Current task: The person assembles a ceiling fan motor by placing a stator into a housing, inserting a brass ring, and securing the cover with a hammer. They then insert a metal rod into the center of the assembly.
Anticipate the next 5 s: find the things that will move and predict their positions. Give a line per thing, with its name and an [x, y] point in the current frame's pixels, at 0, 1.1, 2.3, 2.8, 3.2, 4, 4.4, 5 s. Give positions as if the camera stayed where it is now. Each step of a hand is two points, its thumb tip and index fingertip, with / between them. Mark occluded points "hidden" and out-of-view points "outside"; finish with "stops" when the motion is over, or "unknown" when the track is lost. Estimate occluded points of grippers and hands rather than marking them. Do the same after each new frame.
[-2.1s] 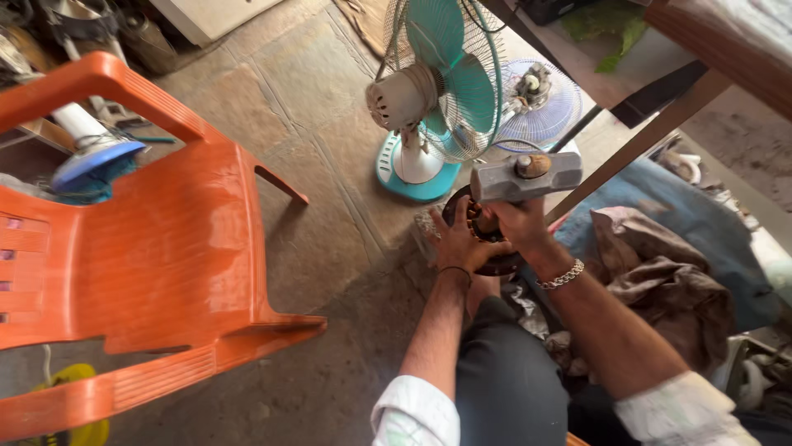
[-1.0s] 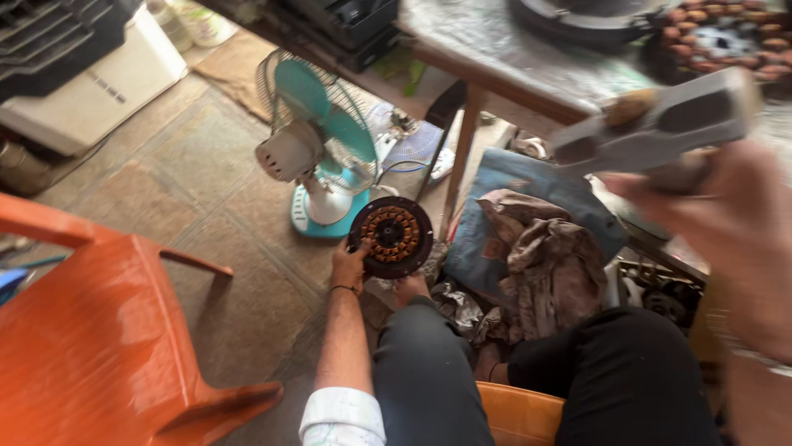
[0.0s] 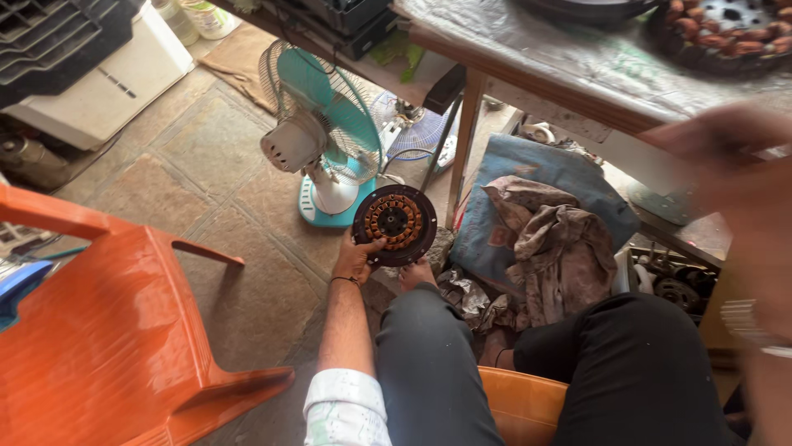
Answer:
maroon motor housing with copper stator: [395, 224] [393, 233] [527, 226] [553, 230] [572, 239] [572, 253] [566, 246] [590, 248]
left hand: [382, 239]/[363, 220] [378, 249]/[360, 236] [474, 203]/[537, 187] [487, 193]/[561, 177] [500, 202]/[590, 191] [509, 205]/[571, 192] [493, 207]/[573, 205] [518, 215]/[591, 197]
right hand: [699, 134]/[726, 105] [407, 218]/[417, 219] [555, 318]/[539, 182] [571, 301]/[559, 171] [628, 235]/[632, 187] [583, 328]/[590, 220] [601, 303]/[621, 205] [610, 335]/[627, 185]

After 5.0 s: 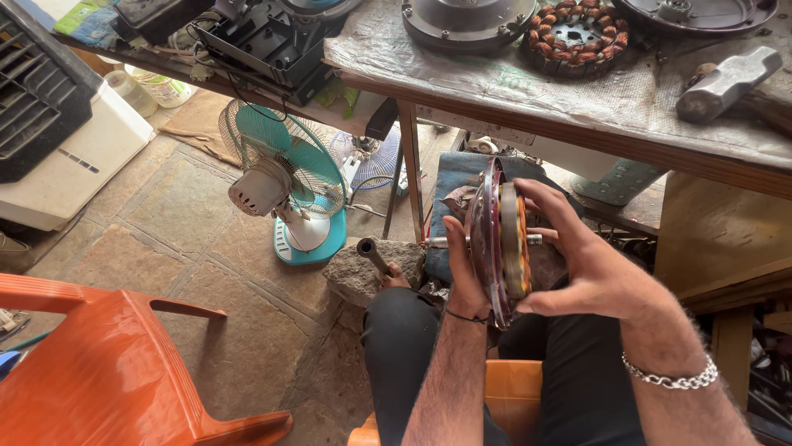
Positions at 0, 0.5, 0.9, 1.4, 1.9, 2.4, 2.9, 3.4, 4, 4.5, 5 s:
maroon motor housing with copper stator: [504, 242] [511, 241] [504, 246] [500, 246] [501, 245] [504, 242] [507, 247] [499, 242] [478, 245] stops
left hand: [444, 224]/[504, 199] [446, 226]/[507, 195] [441, 232]/[504, 193] [435, 228]/[503, 191] [438, 228]/[506, 195] [435, 228]/[510, 190] [443, 224]/[515, 205] [434, 229]/[507, 202] [415, 226]/[491, 199] [422, 221]/[486, 194] [429, 218]/[493, 192]
right hand: [523, 311]/[516, 187] [543, 258]/[532, 186] [520, 303]/[520, 182] [514, 310]/[514, 186] [511, 303]/[511, 183] [522, 295]/[530, 172] [563, 212]/[542, 214] [510, 294]/[518, 187] [537, 230]/[539, 239] [485, 301]/[493, 188] [486, 307]/[484, 197]

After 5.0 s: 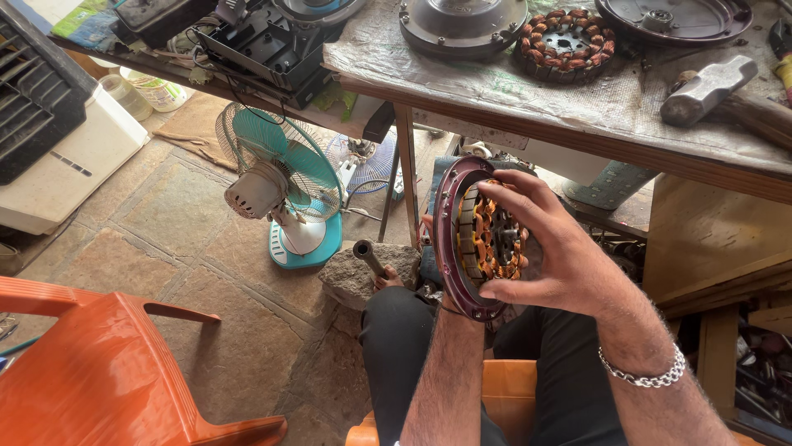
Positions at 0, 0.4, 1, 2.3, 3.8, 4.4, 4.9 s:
maroon motor housing with copper stator: [479, 237] [476, 234] [463, 235] [471, 231] [475, 227] [470, 223] [480, 225]
left hand: [427, 214]/[490, 187] [434, 214]/[494, 189] [441, 206]/[495, 182] [452, 208]/[495, 185] [465, 211]/[500, 189] stops
right hand: [484, 300]/[482, 191] [509, 250]/[511, 205] [471, 294]/[481, 186] [474, 300]/[500, 171] [500, 220]/[526, 199] [484, 275]/[492, 177] [474, 278]/[482, 176]

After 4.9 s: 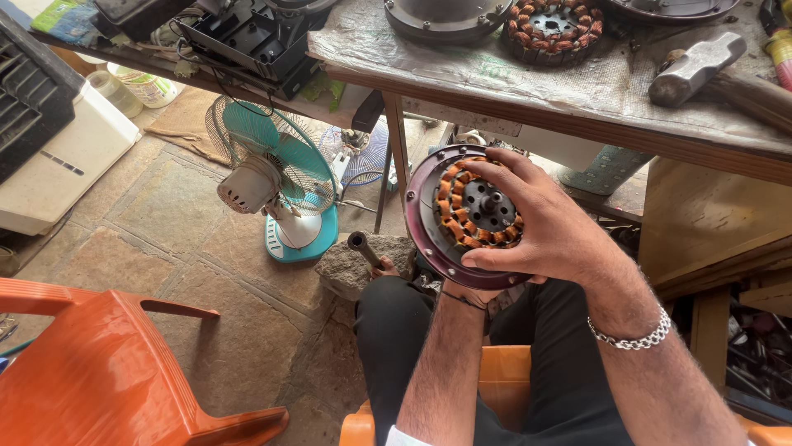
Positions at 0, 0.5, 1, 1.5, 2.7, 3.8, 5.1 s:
maroon motor housing with copper stator: [470, 216] [481, 214] [478, 215] [482, 214] [523, 205] [518, 172] [490, 150]
left hand: [457, 197]/[486, 170] [456, 192]/[479, 165] [461, 189]/[485, 168] [440, 197]/[484, 172] [516, 235]/[494, 173] [467, 194]/[515, 149] [449, 137]/[518, 104]
right hand: [465, 270]/[470, 165] [483, 255]/[473, 167] [482, 257]/[475, 167] [487, 252]/[483, 160] [548, 175]/[522, 165] [547, 238]/[538, 94] outside

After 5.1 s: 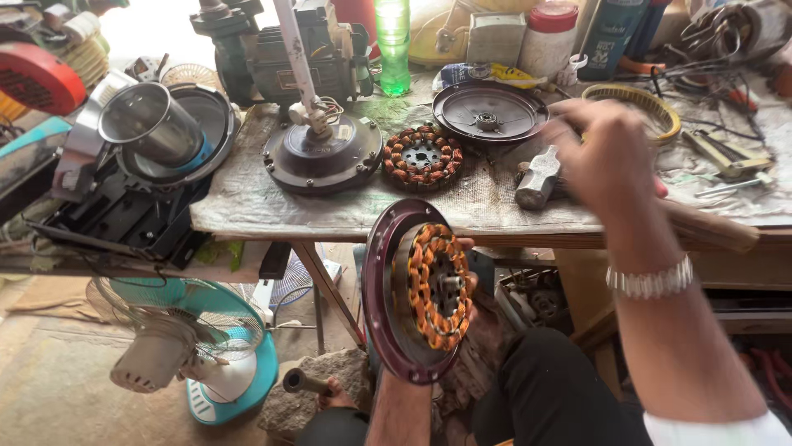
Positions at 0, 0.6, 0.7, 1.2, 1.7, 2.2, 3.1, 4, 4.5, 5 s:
maroon motor housing with copper stator: [418, 290] [418, 305] [421, 309] [403, 298] [403, 298] [400, 301] [407, 296] [399, 292] [405, 291] [407, 287]
brass ring: [636, 113] [640, 99] [632, 94] [424, 275] [416, 298] [406, 305] [406, 305] [391, 301] [398, 299] [401, 297]
left hand: [378, 286]/[431, 244] [382, 299]/[438, 250] [388, 301]/[441, 253] [364, 304]/[414, 256] [365, 294]/[413, 251] [370, 283]/[421, 246] [375, 293]/[410, 256] [367, 296]/[397, 253] [372, 292]/[403, 253] [376, 289]/[407, 251]
right hand: [542, 128]/[555, 107] [633, 128]/[644, 118] [633, 125]/[640, 120] [476, 325]/[463, 306] [453, 364]/[439, 346] [424, 380]/[414, 357] [421, 396]/[435, 232] [400, 374]/[419, 237] [402, 371]/[424, 240] [406, 370]/[425, 232]

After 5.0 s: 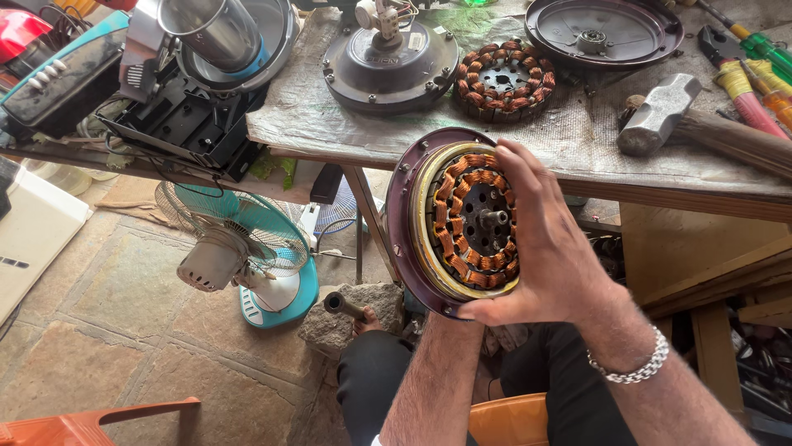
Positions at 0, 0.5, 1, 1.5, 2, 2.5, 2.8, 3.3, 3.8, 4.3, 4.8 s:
maroon motor housing with copper stator: [462, 222] [474, 224] [474, 223] [468, 220] [467, 222] [464, 217] [460, 218] [461, 222] [487, 236] [487, 235] [513, 207]
brass ring: [471, 222] [484, 222] [486, 221] [486, 216] [479, 221] [473, 216] [467, 217] [470, 221] [495, 236] [497, 236] [518, 210]
left hand: [427, 220]/[467, 181] [435, 210]/[476, 177] [447, 217]/[479, 183] [437, 217]/[472, 181] [434, 217]/[469, 182] [433, 210]/[471, 178] [433, 208]/[470, 175] [439, 209]/[479, 178] [449, 212]/[490, 183] [464, 213]/[513, 188] [480, 191]/[534, 170]
right hand: [458, 307]/[504, 151] [464, 312]/[501, 149] [469, 313]/[501, 151] [472, 311]/[506, 145] [460, 305]/[493, 157] [458, 309]/[490, 153] [470, 302]/[479, 148] [484, 262]/[534, 205] [489, 312]/[504, 186] [534, 265]/[554, 255] [522, 274]/[547, 130]

